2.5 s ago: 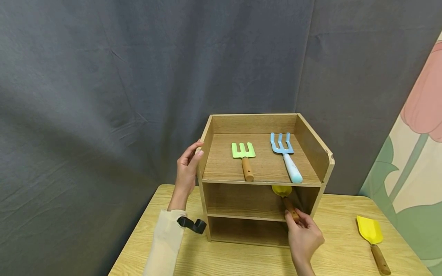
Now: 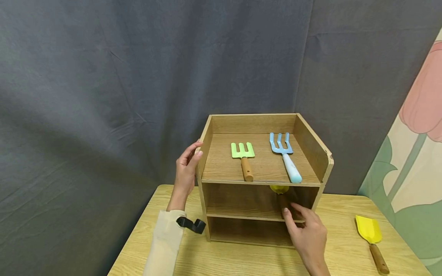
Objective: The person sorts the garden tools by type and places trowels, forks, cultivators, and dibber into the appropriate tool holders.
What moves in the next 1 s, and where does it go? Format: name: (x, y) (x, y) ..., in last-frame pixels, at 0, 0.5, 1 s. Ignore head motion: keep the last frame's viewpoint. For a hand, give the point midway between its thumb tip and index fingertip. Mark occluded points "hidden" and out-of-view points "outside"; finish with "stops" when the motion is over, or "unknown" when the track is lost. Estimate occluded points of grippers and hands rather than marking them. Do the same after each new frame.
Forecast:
right hand: (294, 207) (305, 213) (316, 221)

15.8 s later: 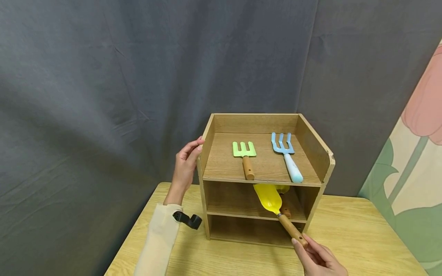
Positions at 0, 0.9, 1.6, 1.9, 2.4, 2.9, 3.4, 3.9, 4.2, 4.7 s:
yellow square-edged trowel with wooden handle: (278, 212) (266, 202) (257, 196) (253, 195) (249, 193) (249, 193) (247, 192) (245, 191) (245, 191) hidden
right hand: (306, 233) (286, 225) (272, 216) (267, 213) (261, 210) (259, 207) (255, 207) (249, 206) (248, 205) unknown

